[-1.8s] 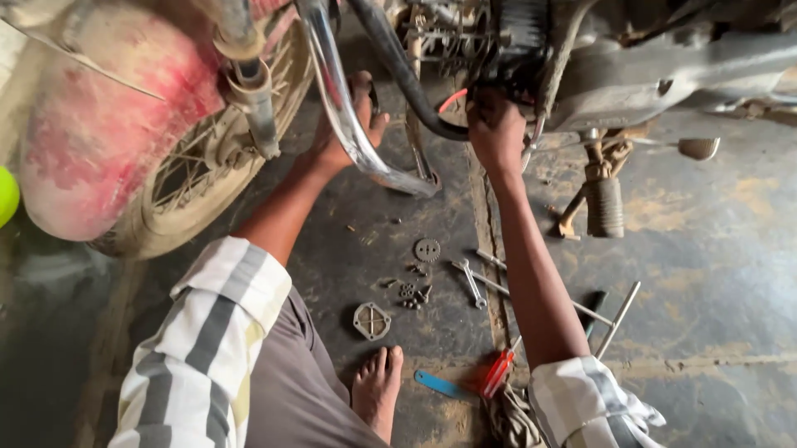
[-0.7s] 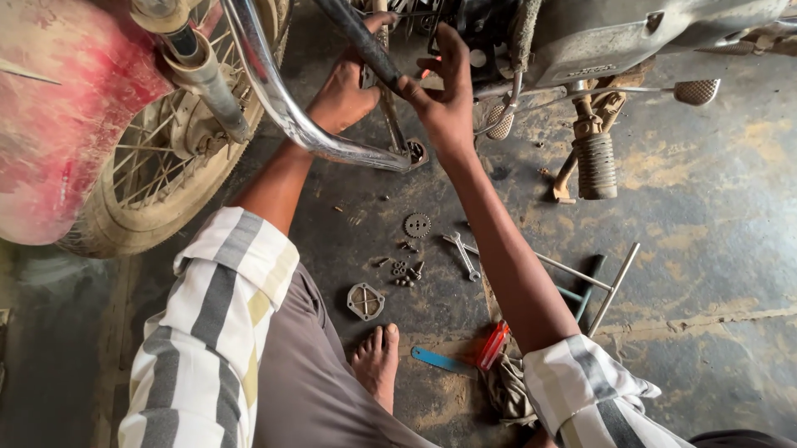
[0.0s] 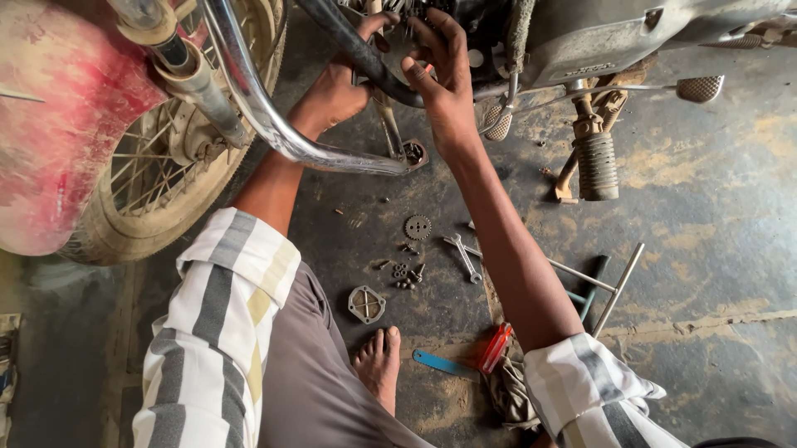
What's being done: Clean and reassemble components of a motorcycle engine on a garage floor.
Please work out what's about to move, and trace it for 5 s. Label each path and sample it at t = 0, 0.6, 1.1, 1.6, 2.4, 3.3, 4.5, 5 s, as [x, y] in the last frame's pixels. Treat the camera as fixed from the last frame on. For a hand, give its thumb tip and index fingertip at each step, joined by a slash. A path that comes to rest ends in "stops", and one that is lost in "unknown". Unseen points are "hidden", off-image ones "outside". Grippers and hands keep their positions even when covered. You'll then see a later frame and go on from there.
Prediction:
dark metal timing chain: [417, 17] [404, 30] [403, 37] [407, 41] [405, 42] [410, 47] [399, 51] [397, 52]
left hand: [386, 88]/[396, 20] [381, 94]/[387, 23] [381, 83]/[388, 38] [383, 80]/[385, 49] [369, 63]/[368, 50] [370, 95]/[373, 58] [362, 84]/[363, 78] [357, 80]/[361, 71]
right hand: [405, 65]/[431, 12] [404, 68]/[421, 22] [411, 71]/[419, 28] [397, 83]/[402, 67] [406, 87]/[409, 64] [358, 105]/[380, 45] [369, 85]/[381, 51] [362, 96]/[383, 54]

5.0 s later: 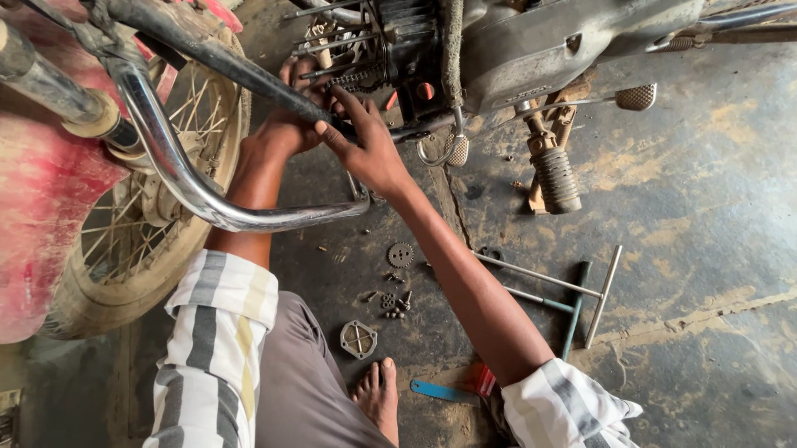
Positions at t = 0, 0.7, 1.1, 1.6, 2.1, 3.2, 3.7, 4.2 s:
dark metal timing chain: [352, 78] [357, 73] [355, 74] [347, 69] [352, 73] [354, 75] [377, 88] [383, 93]
left hand: [324, 109]/[328, 99] [335, 126]/[331, 98] [351, 124]/[348, 101] [326, 141]/[328, 111] [341, 123]/[342, 110] [317, 126]/[329, 122] [290, 124]/[319, 87] [275, 78]/[285, 80]
right hand: [317, 127]/[334, 84] [316, 131]/[335, 86] [318, 130]/[333, 83] [314, 127]/[331, 80] [313, 127]/[327, 81] [317, 120]/[337, 79] [329, 135]/[363, 97] [337, 154]/[364, 96]

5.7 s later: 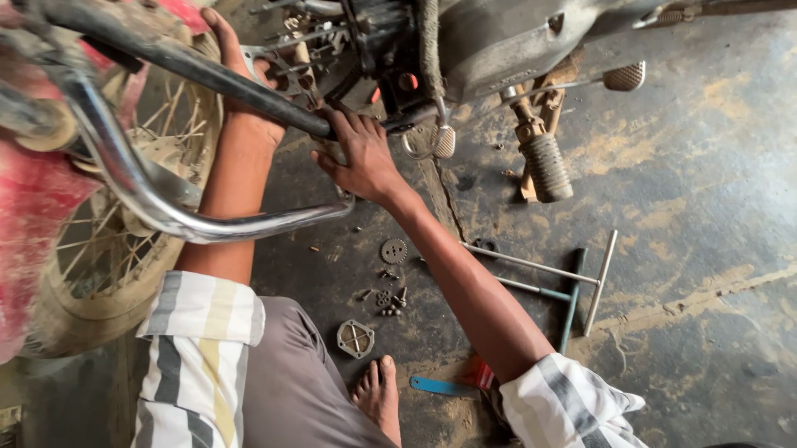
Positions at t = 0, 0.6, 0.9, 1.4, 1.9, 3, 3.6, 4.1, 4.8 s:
thin grey cylinder head gasket: [279, 72] [275, 61] [277, 65] [267, 62] [266, 59] [272, 59] [278, 61] [274, 65] [287, 64]
left hand: [202, 28]/[252, 55] [226, 17]/[255, 32] [242, 31]/[277, 59] [235, 26]/[257, 42] [232, 25]/[262, 32] [236, 29]/[263, 25] [243, 29]/[265, 27] [243, 34]/[264, 34] [265, 43]/[265, 20]
right hand: [315, 156]/[322, 106] [313, 153]/[315, 90] [312, 152]/[315, 90] [316, 148]/[314, 89] [315, 148]/[314, 87] [316, 150]/[311, 93] stops

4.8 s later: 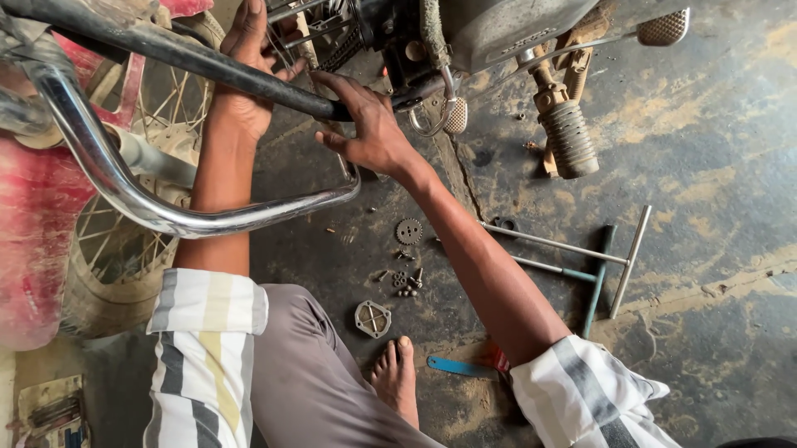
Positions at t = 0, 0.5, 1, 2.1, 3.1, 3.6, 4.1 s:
thin grey cylinder head gasket: [281, 37] [288, 43] [293, 42] [311, 56] [314, 55] [317, 57] hidden
dark metal timing chain: [341, 52] [341, 46] hidden hidden hidden hidden [321, 39]
left hand: [251, 16]/outside [246, 27]/outside [262, 25]/outside [288, 38]/[292, 32] [309, 58]/[306, 39] [317, 66]/[309, 52] [294, 56]/[285, 43]
right hand: [317, 141]/[314, 69] [316, 131]/[328, 45] [316, 129]/[328, 44] [323, 103]/[341, 58] [336, 83]/[330, 42] [333, 82]/[330, 42] [324, 87]/[325, 53]

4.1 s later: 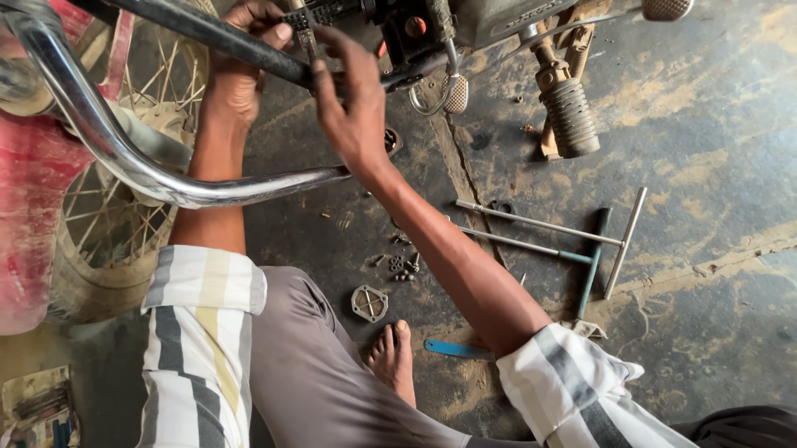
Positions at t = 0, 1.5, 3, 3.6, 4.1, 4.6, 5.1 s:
left hand: [289, 31]/[280, 17] outside [237, 31]/[253, 56] [149, 74]/[188, 96] [152, 74]/[197, 93] outside/[298, 2] outside/[311, 7]
right hand: [320, 64]/[322, 28] [270, 105]/[278, 34] [266, 98]/[272, 32] [271, 104]/[278, 36] [273, 102]/[281, 37] [278, 94]/[280, 29] [288, 101]/[286, 31]

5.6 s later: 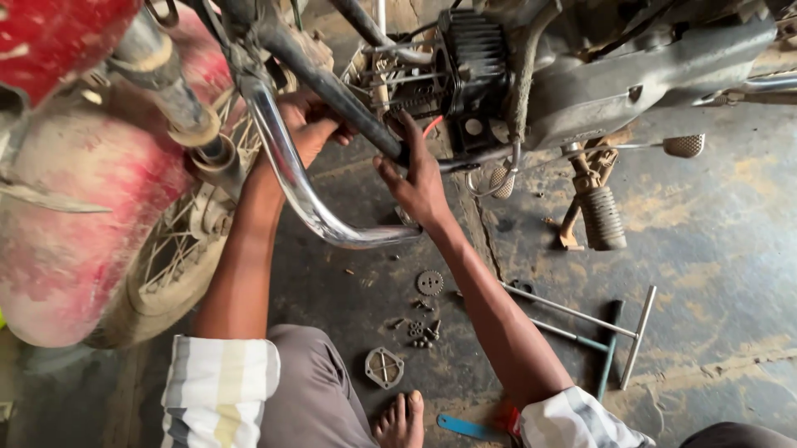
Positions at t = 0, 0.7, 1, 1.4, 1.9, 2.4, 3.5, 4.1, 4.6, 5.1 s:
thin grey cylinder head gasket: [438, 68] [438, 68] [438, 68] [454, 52] [460, 47] [457, 34] [462, 51] [465, 47] [465, 40] [455, 34]
dark metal timing chain: [413, 105] [421, 112] hidden hidden hidden hidden [435, 113] hidden hidden hidden
left hand: [343, 117]/[349, 104] [443, 273]/[447, 298] [495, 112]/[453, 84] [505, 76]/[456, 63] [525, 82]/[457, 48] [525, 68]/[470, 34] [484, 112]/[452, 85] [495, 89]/[440, 79] [482, 94]/[436, 81] [474, 81]/[428, 59]
right hand: [376, 161]/[405, 107] [381, 169]/[403, 120] [388, 163]/[412, 115] [396, 163]/[417, 119] [398, 165]/[419, 119] [400, 159]/[427, 103] [420, 155]/[443, 120] [413, 160]/[429, 120] [416, 160]/[432, 129] [416, 162]/[434, 143]

